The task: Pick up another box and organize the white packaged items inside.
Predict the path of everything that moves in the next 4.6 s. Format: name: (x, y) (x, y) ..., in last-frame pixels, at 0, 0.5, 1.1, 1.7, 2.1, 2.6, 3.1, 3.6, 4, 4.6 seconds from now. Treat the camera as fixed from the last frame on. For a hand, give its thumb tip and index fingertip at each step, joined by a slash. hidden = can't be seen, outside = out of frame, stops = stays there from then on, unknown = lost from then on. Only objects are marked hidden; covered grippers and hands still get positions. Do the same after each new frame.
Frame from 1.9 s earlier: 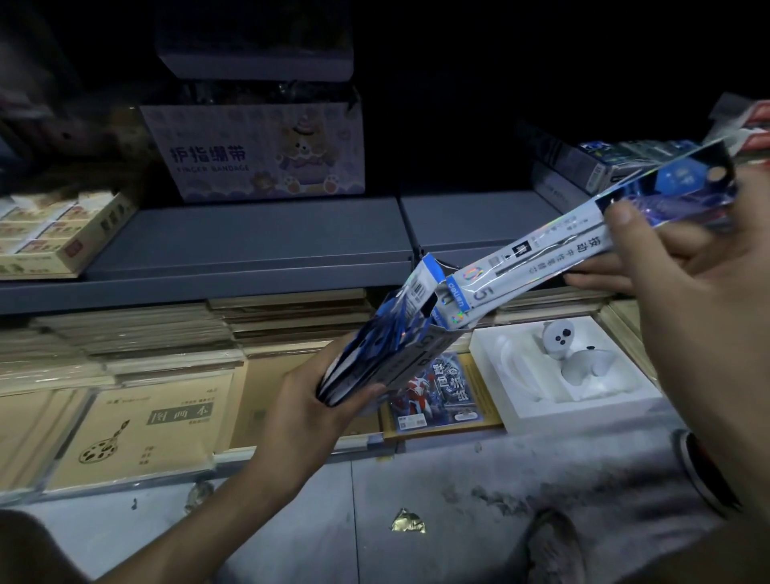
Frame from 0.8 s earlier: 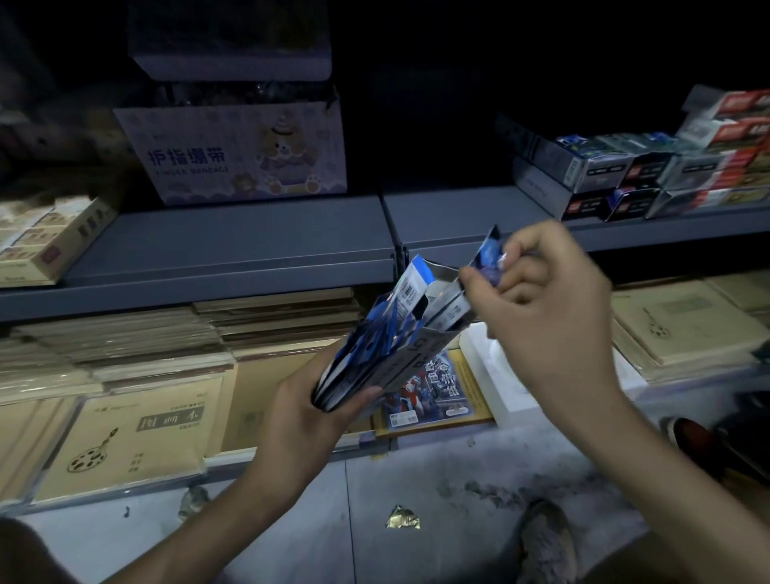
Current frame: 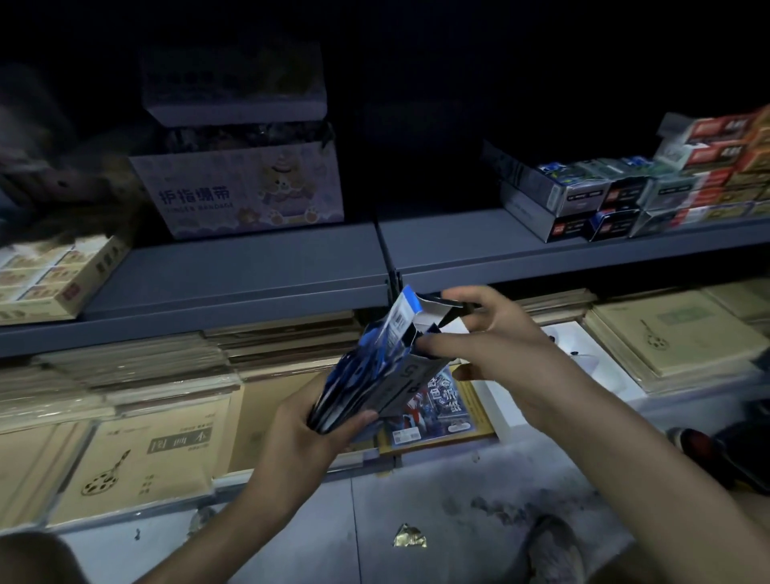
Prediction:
open blue pen refill box: (402, 373) (393, 382) (386, 403) (388, 402) (393, 409) (392, 411) (390, 405) (397, 413) (391, 408) (408, 443)
bunch of blue and white refill packets: (349, 379) (341, 388) (351, 403) (352, 406) (357, 412) (356, 408) (349, 404) (357, 409) (349, 404) (356, 427)
blue and white refill packet: (395, 324) (383, 327) (389, 342) (385, 342) (391, 349) (391, 345) (383, 343) (398, 348) (386, 343) hidden
left hand: (372, 416)/(367, 382) (368, 423)/(365, 392) (359, 431)/(351, 387) (363, 431)/(355, 392) (367, 437)/(361, 399) (368, 440)/(359, 404) (371, 438)/(364, 409) (378, 440)/(372, 412) (375, 438)/(368, 408) (392, 468)/(386, 439)
right hand: (415, 339)/(435, 299) (425, 339)/(428, 335) (425, 364)/(423, 372) (425, 355)/(430, 363) (407, 354)/(426, 370) (418, 363)/(426, 370) (424, 336)/(444, 342) (427, 378)/(431, 361) (415, 362)/(436, 350) (393, 378)/(391, 360)

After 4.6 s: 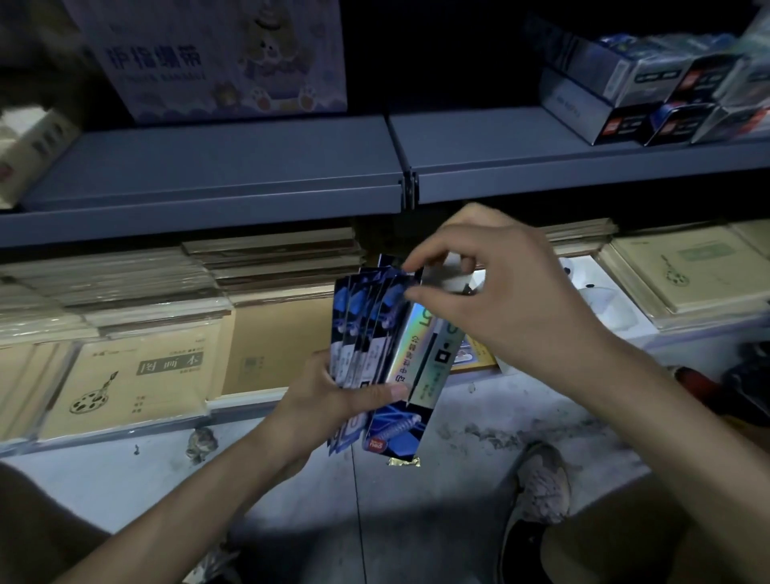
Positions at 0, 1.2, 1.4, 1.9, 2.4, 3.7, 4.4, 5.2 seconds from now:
open blue pen refill box: (417, 367) (395, 334) (387, 321) (382, 306) (379, 306) (410, 310) (371, 302) (354, 307)
bunch of blue and white refill packets: (360, 349) (350, 313) (344, 308) (355, 302) (324, 300) (356, 316) (304, 300) (313, 317)
blue and white refill packet: hidden (393, 300) (407, 276) (421, 272) (479, 219) (479, 237) hidden hidden
blue and white refill packet: hidden (389, 249) (383, 239) (395, 239) (356, 226) (408, 250) (363, 215) (351, 266)
left hand: (400, 392)/(393, 363) (378, 356)/(369, 333) (370, 342)/(362, 312) (368, 342)/(365, 322) (365, 347)/(351, 325) (371, 346)/(365, 302) (343, 345)/(329, 317) (309, 340)/(311, 286)
right hand: (408, 292)/(407, 271) (415, 270)/(408, 244) (438, 247)/(431, 216) (426, 257)/(424, 247) (503, 192)/(499, 217) (484, 216)/(490, 187) (437, 224)/(432, 236) (407, 275)/(390, 281)

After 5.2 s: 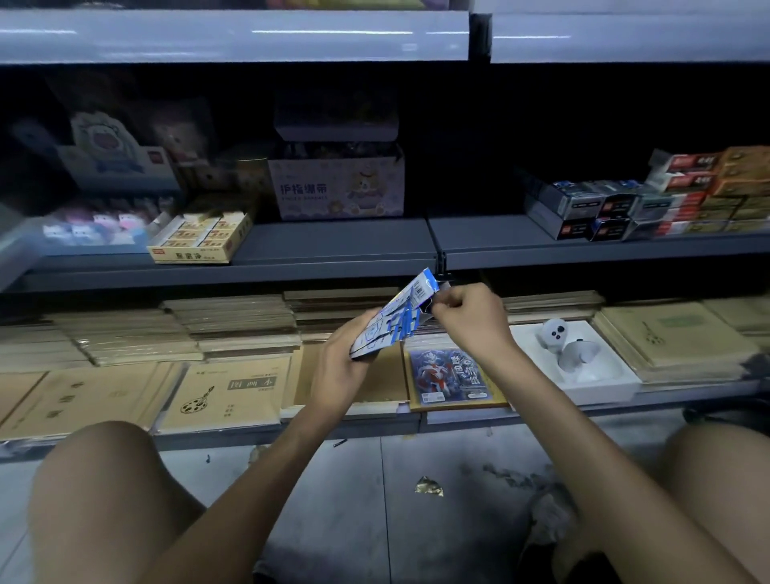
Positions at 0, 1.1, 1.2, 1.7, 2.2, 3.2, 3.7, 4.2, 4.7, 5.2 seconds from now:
open blue pen refill box: (407, 325) (393, 360) (384, 370) (371, 361) (362, 369) (337, 362) (342, 363) (360, 362) (372, 360) (377, 359)
bunch of blue and white refill packets: (383, 330) (353, 343) (347, 350) (343, 365) (333, 368) (303, 355) (309, 357) (330, 367) (342, 369) (348, 373)
blue and white refill packet: (407, 301) (387, 296) (384, 304) (362, 340) (383, 333) (447, 331) (467, 294) (446, 298) (405, 323) (402, 330)
left hand: (379, 345)/(383, 311) (379, 383)/(369, 365) (370, 391)/(362, 375) (334, 392)/(341, 361) (341, 395)/(339, 366) (328, 382)/(321, 369) (334, 383)/(326, 368) (348, 391)/(341, 370) (349, 390)/(343, 358) (356, 389)/(350, 358)
right hand: (439, 306)/(429, 310) (438, 300)/(430, 293) (418, 288)/(419, 292) (387, 314)/(389, 323) (426, 289)/(418, 297) (444, 291)/(442, 286) (426, 307)/(416, 317) (406, 315)/(406, 311) (391, 324)/(402, 329) (386, 338)/(404, 311)

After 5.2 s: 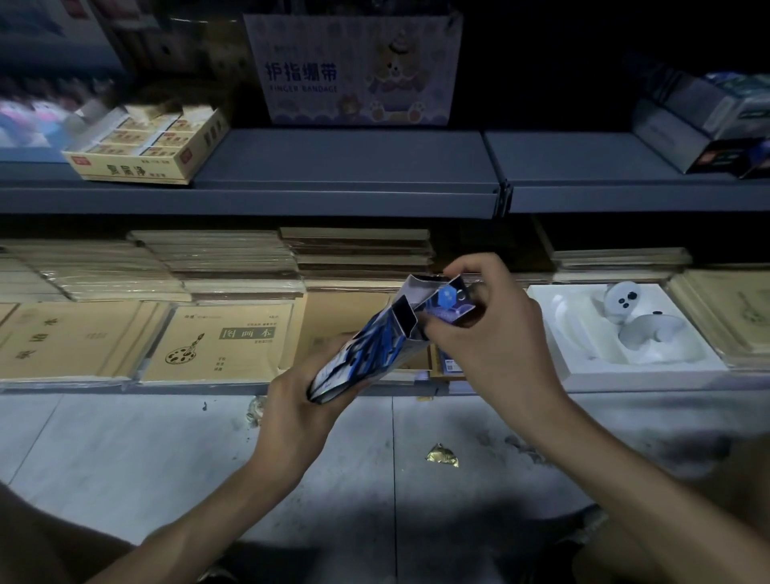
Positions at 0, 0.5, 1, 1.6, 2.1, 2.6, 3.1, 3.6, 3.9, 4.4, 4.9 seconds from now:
open blue pen refill box: (399, 340) (400, 336) (405, 338) (401, 359) (418, 399) (414, 385) (406, 375) (404, 351) (394, 345) (370, 344) (364, 341)
bunch of blue and white refill packets: (357, 356) (359, 359) (365, 362) (353, 351) (378, 376) (379, 365) (373, 358) (370, 357) (359, 348) (330, 332) (320, 324)
blue and white refill packet: hidden hidden hidden hidden hidden (392, 340) (392, 327) (403, 319) (447, 272) (492, 254) (494, 261)
left hand: (367, 378)/(362, 337) (365, 379)/(360, 335) (368, 379)/(366, 336) (383, 395)/(372, 370) (397, 422)/(390, 387) (390, 408)/(389, 381) (380, 399)/(377, 372) (365, 371)/(369, 337) (364, 379)/(361, 339) (361, 370)/(351, 353) (355, 360)/(343, 341)
right hand: (416, 314)/(446, 276) (407, 313)/(433, 310) (409, 319)/(452, 313) (438, 297)/(464, 279) (423, 323)/(415, 310) (431, 307)/(420, 303) (429, 291)/(435, 272) (433, 303)/(419, 292) (474, 267)/(449, 250) (517, 251)/(498, 235) (526, 256)/(514, 254)

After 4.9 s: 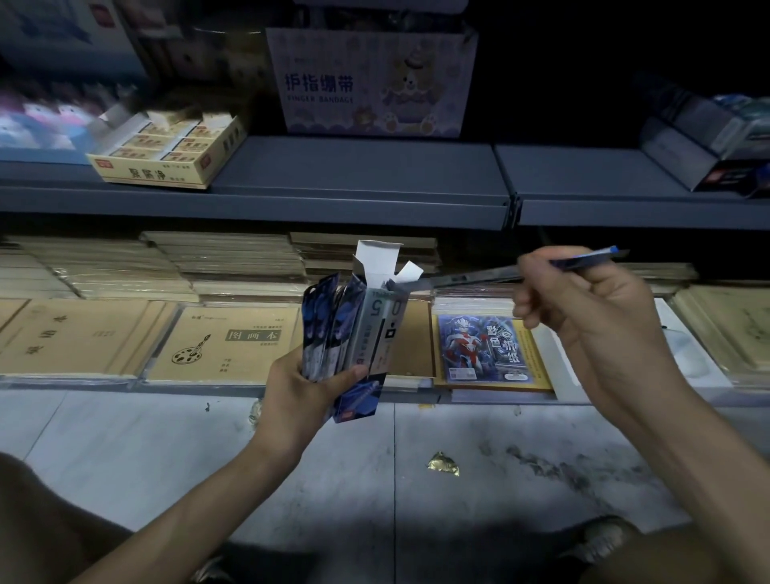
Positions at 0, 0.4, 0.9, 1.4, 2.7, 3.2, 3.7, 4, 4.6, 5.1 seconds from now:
open blue pen refill box: (372, 347) (371, 345) (370, 341) (369, 339) (371, 338) (382, 331) (418, 353) (416, 356) (408, 362) (428, 413)
bunch of blue and white refill packets: (330, 329) (329, 328) (324, 326) (321, 323) (332, 327) (349, 337) (378, 360) (381, 358) (361, 348) (390, 378)
blue and white refill packet: (505, 273) (537, 347) (465, 354) (563, 284) (489, 267) (495, 317) (470, 332) (470, 313) hidden hidden
left hand: (363, 365)/(351, 347) (361, 365)/(349, 345) (359, 367)/(347, 344) (358, 365)/(348, 342) (358, 364)/(350, 344) (354, 361)/(355, 325) (381, 383)/(382, 343) (385, 389)/(378, 345) (392, 391)/(383, 367) (412, 435)/(404, 406)
right hand: (538, 269)/(525, 267) (500, 286)/(526, 268) (489, 310)/(464, 297) (488, 290)/(456, 300) (508, 282)/(508, 287) (509, 309)/(511, 319) (467, 316)/(492, 296) (443, 320)/(473, 278) (458, 295)/(474, 265) (436, 334)/(424, 328)

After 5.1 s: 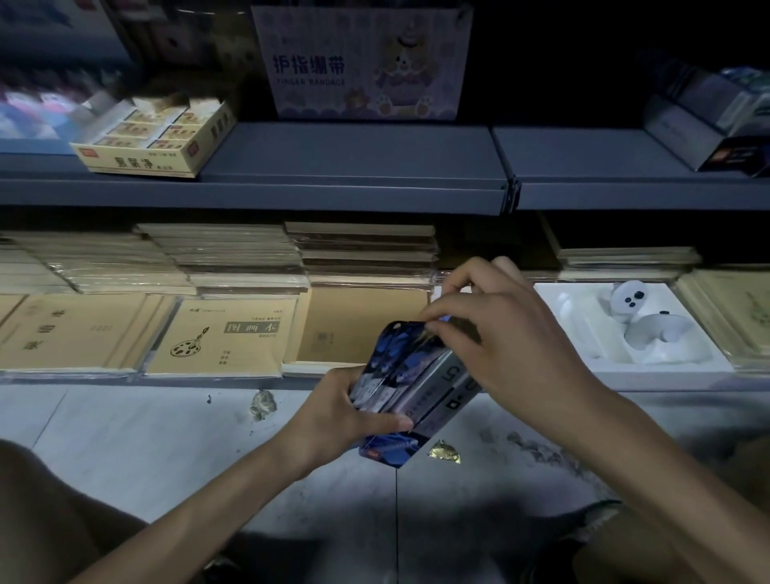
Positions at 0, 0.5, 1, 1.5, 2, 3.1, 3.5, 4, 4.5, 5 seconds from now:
open blue pen refill box: (426, 402) (422, 393) (437, 410) (416, 374) (404, 329) (405, 324) (411, 329) (425, 334) (418, 344) (422, 376)
bunch of blue and white refill packets: (387, 367) (387, 372) (396, 380) (372, 352) (353, 338) (362, 341) (369, 346) (378, 352) (372, 347) (384, 360)
blue and white refill packet: hidden (397, 340) (412, 334) (551, 220) (553, 246) (430, 295) hidden hidden hidden hidden
left hand: (410, 424)/(402, 395) (406, 417)/(397, 382) (414, 435)/(406, 404) (396, 401)/(388, 374) (382, 367)/(370, 335) (380, 364)/(369, 325) (385, 369)/(379, 328) (389, 373)/(386, 329) (394, 381)/(389, 353) (399, 401)/(393, 380)
right hand: (432, 322)/(420, 316) (460, 278)/(452, 282) (419, 310)/(425, 314) (566, 208)/(558, 237) (565, 231)/(573, 243) (443, 296)/(477, 264) (429, 314)/(472, 294) (441, 322)/(444, 298) (444, 310)/(454, 306) (460, 297)/(452, 294)

